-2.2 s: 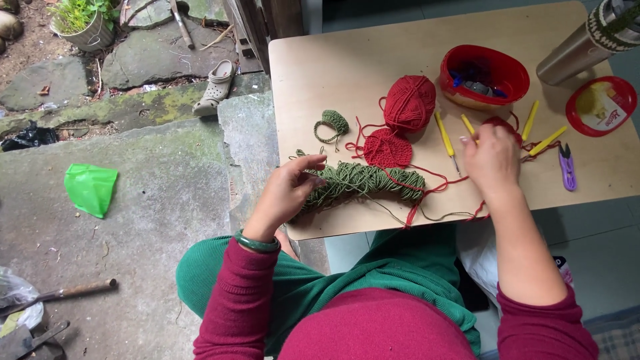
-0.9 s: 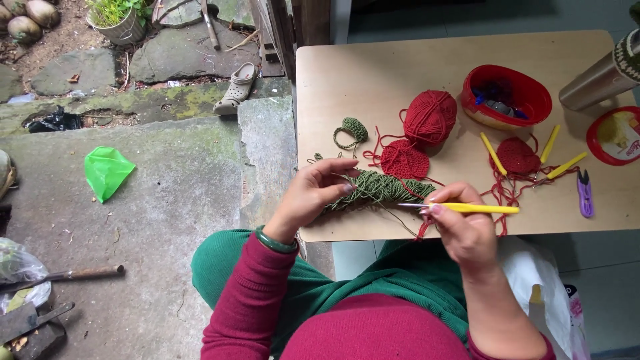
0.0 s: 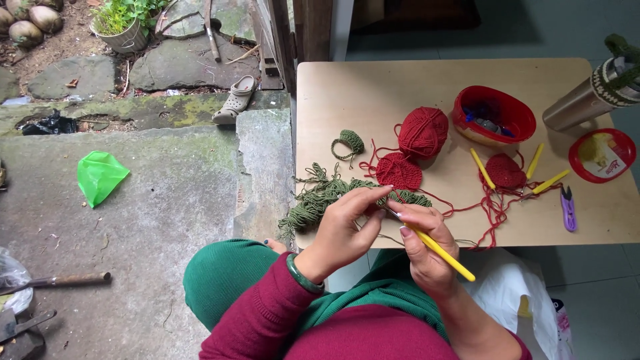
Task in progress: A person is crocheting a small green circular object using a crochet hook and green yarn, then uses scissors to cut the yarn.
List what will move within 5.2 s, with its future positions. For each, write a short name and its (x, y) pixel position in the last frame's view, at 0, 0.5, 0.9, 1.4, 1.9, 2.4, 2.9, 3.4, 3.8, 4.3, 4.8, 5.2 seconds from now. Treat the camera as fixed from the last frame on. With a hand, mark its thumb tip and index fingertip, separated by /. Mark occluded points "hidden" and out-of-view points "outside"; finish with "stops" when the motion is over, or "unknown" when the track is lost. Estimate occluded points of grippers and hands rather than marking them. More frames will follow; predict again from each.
yellow-handled crochet hook: (432, 246) (441, 235) (422, 245) (422, 248) (424, 256) (432, 254) (426, 259) (417, 263) (421, 264) (402, 263) (411, 263) (422, 255)
left hand: (380, 211)/(393, 189) (367, 207)/(381, 209) (385, 216)/(384, 212) (378, 208)/(380, 204) (377, 211)/(384, 213) (378, 213)/(382, 212) (375, 206)/(378, 200) (378, 208)/(382, 203) (382, 213)/(385, 209) (386, 214)/(388, 217) (381, 212)/(382, 211) (379, 210)/(380, 206)
right hand: (403, 229)/(400, 220) (414, 219)/(412, 199) (400, 229)/(399, 207) (402, 235)/(393, 217) (400, 244)/(393, 234) (407, 242)/(401, 233) (404, 236)/(403, 226) (397, 237)/(394, 228) (400, 241)/(399, 231) (397, 241)/(384, 236) (398, 237)/(391, 232) (401, 234)/(399, 225)

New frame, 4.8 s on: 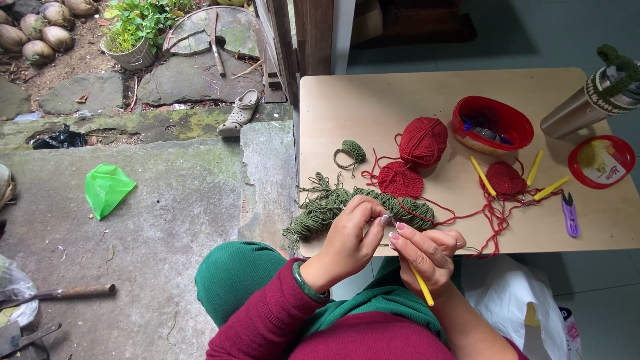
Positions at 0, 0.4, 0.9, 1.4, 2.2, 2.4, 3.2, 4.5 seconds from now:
yellow-handled crochet hook: (414, 268) (424, 261) (441, 228) (443, 241) (453, 247) (474, 240) (441, 257) (446, 244)
small green crochet work in progress: (388, 218) (386, 214) (390, 220) (397, 223) (405, 228) (400, 219) (397, 225) (398, 225)
left hand: (383, 219)/(384, 218) (381, 217)/(382, 213) (386, 219)/(388, 217) (396, 225)/(400, 229) (398, 236)/(402, 231) (394, 228)/(400, 214) (391, 224)/(395, 220) (390, 226)/(392, 231)
right hand: (400, 243)/(393, 238) (403, 240)/(401, 231) (424, 226)/(416, 218) (418, 231)/(410, 223) (423, 227)/(416, 229) (441, 217)/(435, 219) (410, 238)/(404, 240) (417, 231)/(413, 230)

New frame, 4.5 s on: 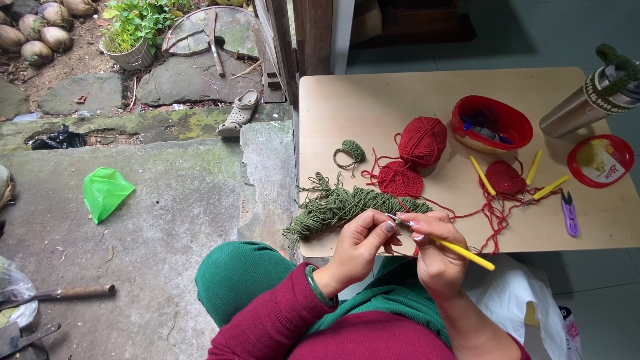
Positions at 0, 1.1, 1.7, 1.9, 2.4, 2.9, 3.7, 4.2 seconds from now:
yellow-handled crochet hook: (446, 244) (452, 222) (445, 238) (445, 238) (444, 241) (443, 245) (448, 247) (437, 248)
small green crochet work in progress: (398, 225) (400, 231) (392, 227) (395, 229) (393, 234) (395, 239) (395, 230) (405, 238)
left hand: (390, 226)/(392, 231) (389, 239)/(402, 221) (392, 234)/(394, 207) (398, 235)/(400, 207) (398, 242)/(388, 193) (398, 251)/(383, 183) (391, 232)/(387, 190) (402, 241)/(398, 199)
right hand: (417, 231)/(413, 230) (442, 226)/(434, 222) (423, 233)/(416, 231) (423, 234)/(415, 233) (423, 240)/(418, 239) (420, 244)/(418, 239) (425, 244)/(425, 239) (447, 245)/(427, 238)

